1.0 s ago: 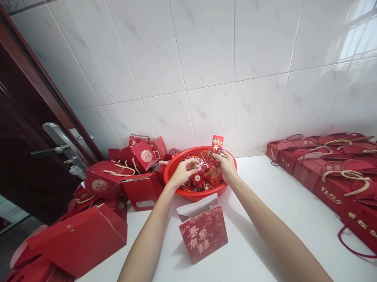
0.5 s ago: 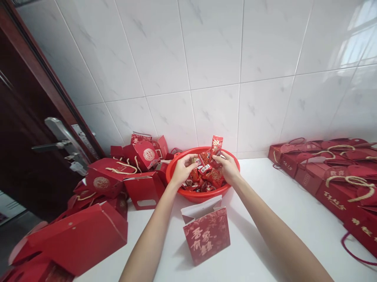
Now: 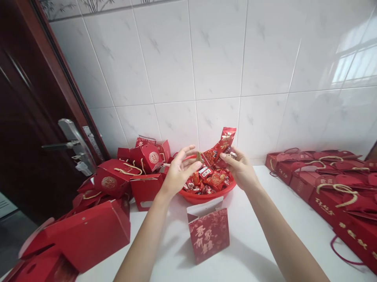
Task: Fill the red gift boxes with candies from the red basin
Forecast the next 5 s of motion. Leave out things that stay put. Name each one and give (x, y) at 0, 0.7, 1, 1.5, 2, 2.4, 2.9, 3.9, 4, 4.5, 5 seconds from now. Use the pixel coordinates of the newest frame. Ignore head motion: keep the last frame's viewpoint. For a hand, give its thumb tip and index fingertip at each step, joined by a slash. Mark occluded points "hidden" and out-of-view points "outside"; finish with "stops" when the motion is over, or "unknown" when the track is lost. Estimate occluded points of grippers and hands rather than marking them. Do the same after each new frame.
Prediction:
handful of red wrapped candies: (220, 149) (212, 181) (205, 187) (203, 193) (210, 193) (200, 204) (204, 200) (222, 186) (220, 187) (212, 201) hidden
left hand: (201, 162)/(197, 149) (207, 218)/(207, 196) (210, 223)/(213, 201) (206, 221)/(212, 197) (209, 223)/(212, 203) (207, 223)/(213, 200) (209, 224)/(210, 203) (209, 225)/(207, 196) (209, 224)/(207, 196) (209, 224)/(211, 209) (207, 224)/(209, 198)
right hand: (221, 153)/(219, 147) (220, 191)/(210, 182) (212, 192)/(207, 189) (211, 192)/(205, 194) (223, 187)/(219, 196) (218, 204)/(214, 210) (221, 196)/(214, 205) (214, 188)/(215, 195) (213, 192)/(212, 196) (208, 213)/(209, 206) (204, 202)/(214, 203)

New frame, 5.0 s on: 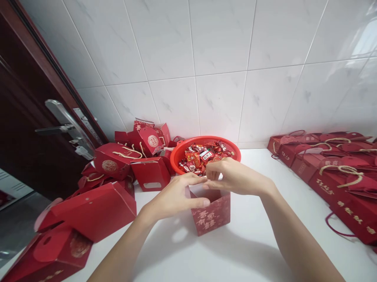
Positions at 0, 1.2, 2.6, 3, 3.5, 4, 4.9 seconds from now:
red floral gift box with gold characters: (211, 211) (209, 204) (261, 168) (292, 162) (290, 163) (292, 168) (294, 165)
plain red gift box with oval window: (98, 211) (98, 211) (98, 211) (98, 211) (98, 211) (98, 211) (153, 230)
left hand: (208, 203)/(210, 180) (199, 188)/(199, 188) (211, 192)/(215, 184) (243, 256)/(252, 265) (247, 266)/(260, 277) (204, 201)/(211, 204) (157, 175)/(166, 170)
right hand: (205, 184)/(215, 184) (215, 177)/(223, 179) (280, 154)/(286, 162) (308, 151)/(304, 155) (301, 153)/(298, 155) (293, 144)/(288, 140) (199, 231)/(198, 208)

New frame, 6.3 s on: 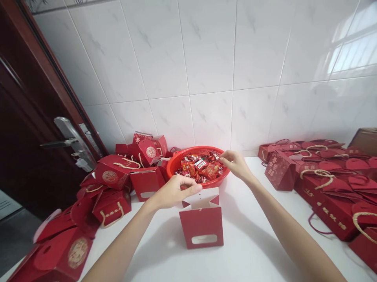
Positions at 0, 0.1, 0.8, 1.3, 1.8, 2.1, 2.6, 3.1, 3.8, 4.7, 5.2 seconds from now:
left hand: (202, 186)/(196, 198) (198, 177)/(197, 190) (204, 171)/(211, 166) (207, 175)/(215, 170) (200, 154)/(204, 155) (200, 155)/(206, 156) (207, 155)/(206, 150) (208, 156)/(206, 149) (208, 155)/(206, 152) (206, 179)/(209, 168) (201, 173)/(202, 171)
right hand: (220, 159)/(219, 160) (216, 162)/(215, 160) (215, 152)/(218, 150) (219, 147)/(221, 148) (215, 148)/(216, 148) (208, 154)/(211, 150) (207, 155)/(210, 151) (208, 155)/(209, 151) (208, 155)/(209, 152) (213, 151)/(214, 149) (212, 151)/(215, 149)

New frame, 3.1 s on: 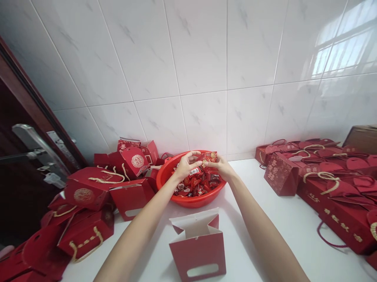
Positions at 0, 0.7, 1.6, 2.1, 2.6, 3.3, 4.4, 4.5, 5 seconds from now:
left hand: (204, 163)/(201, 155) (203, 162)/(201, 158) (203, 188)/(205, 175) (196, 181)/(197, 179) (198, 190)/(202, 181) (200, 183)/(208, 177) (204, 164)/(204, 163) (203, 164)/(203, 160) (201, 160)/(200, 156)
right hand: (203, 162)/(205, 157) (203, 162)/(205, 158) (209, 157)/(210, 154) stops

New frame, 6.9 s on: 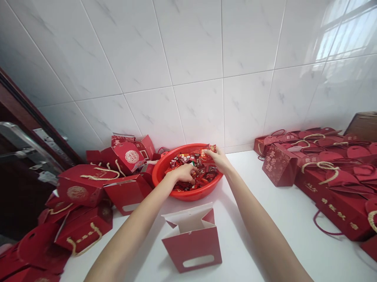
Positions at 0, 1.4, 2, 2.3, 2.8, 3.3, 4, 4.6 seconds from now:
plain red gift box with oval window: (192, 244) (192, 244) (192, 244) (192, 244) (199, 231) (203, 225) (204, 223) (204, 222)
handful of red and gold wrapped candies: (208, 154) (207, 153) (203, 156) (205, 155) (194, 177) (192, 183) (199, 184) (199, 177)
left hand: (193, 183)/(199, 176) (190, 160)/(194, 159) (200, 164)/(199, 154) (186, 158)/(186, 152) (189, 211)/(195, 200) (195, 211)/(201, 182) (193, 214)/(200, 195) (192, 217)/(201, 192)
right hand: (204, 150)/(206, 149) (202, 150)/(204, 148) (197, 155)/(200, 154) (200, 152)/(202, 151) (187, 190)/(177, 172) (193, 194)/(189, 188) (196, 193)/(187, 183) (189, 198)/(199, 180)

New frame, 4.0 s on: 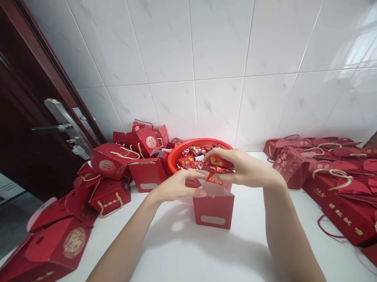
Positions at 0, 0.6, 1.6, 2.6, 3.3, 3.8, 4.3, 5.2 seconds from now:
plain red gift box with oval window: (213, 206) (213, 206) (213, 200) (212, 192) (207, 183) (214, 191) (237, 179) (306, 181)
handful of red and gold wrapped candies: (217, 168) (218, 163) (207, 178) hidden hidden hidden hidden hidden
left hand: (209, 194)/(214, 181) (208, 196)/(215, 178) (206, 191)/(212, 175) (205, 178)/(210, 172) (196, 164)/(193, 157) (203, 172)/(202, 170) (211, 178)/(215, 175) (232, 227)/(241, 235)
right hand: (214, 175)/(207, 167) (207, 179)/(216, 166) (209, 184)/(206, 188) (216, 162)/(212, 163) (218, 163)/(214, 159) (222, 166)/(227, 168) (247, 159)/(250, 162) (324, 173)/(328, 169)

